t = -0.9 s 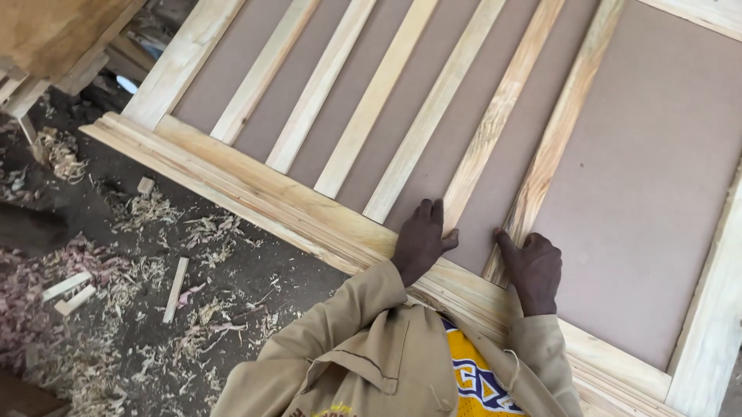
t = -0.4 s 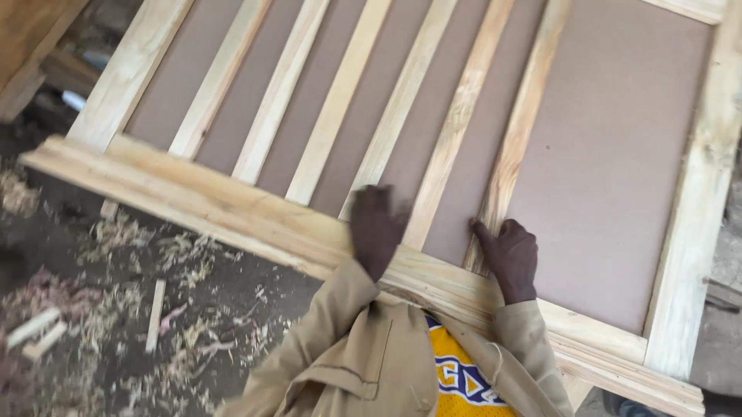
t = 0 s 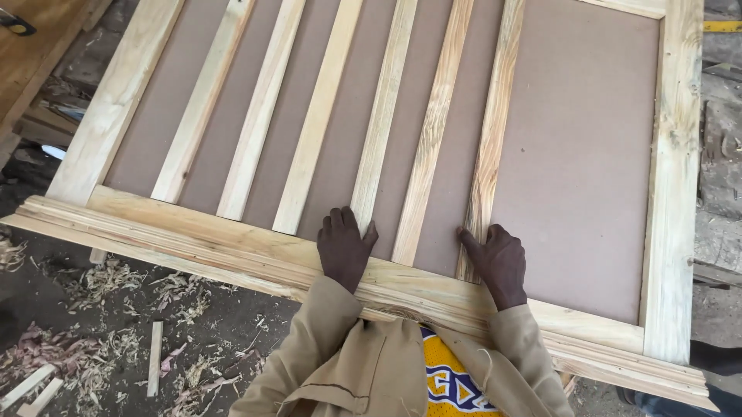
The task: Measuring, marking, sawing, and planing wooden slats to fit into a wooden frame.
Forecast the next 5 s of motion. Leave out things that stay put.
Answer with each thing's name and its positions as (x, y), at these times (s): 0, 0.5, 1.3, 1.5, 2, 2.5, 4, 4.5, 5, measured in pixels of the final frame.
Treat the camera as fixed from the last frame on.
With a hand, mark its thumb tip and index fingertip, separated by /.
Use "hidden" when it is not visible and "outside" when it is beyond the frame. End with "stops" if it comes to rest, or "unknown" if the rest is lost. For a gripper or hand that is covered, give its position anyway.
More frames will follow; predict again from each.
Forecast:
smooth yellowish wooden slat: (322, 104) (322, 104) (322, 104) (311, 81) (322, 89) (330, 82) (324, 95) stops
pale grained wooden slat: (384, 118) (380, 115) (386, 101) stops
dark-grained reddish wooden slat: (494, 127) (486, 123) (469, 116) (460, 115) (457, 116) (491, 119) (511, 161) (463, 206) (347, 242)
left hand: (372, 221)/(347, 213) (365, 219)/(340, 210) (363, 221)/(343, 216) (329, 203)/(306, 189) (310, 195)/(288, 178) (314, 191)/(289, 171) (381, 339)/(384, 317) unknown
right hand: (460, 230)/(487, 252) (458, 228)/(486, 253) (456, 230)/(488, 255) (454, 229)/(485, 255) (453, 227)/(484, 254) (457, 226)/(485, 240) (466, 220)/(496, 217) (437, 266)/(458, 264) outside

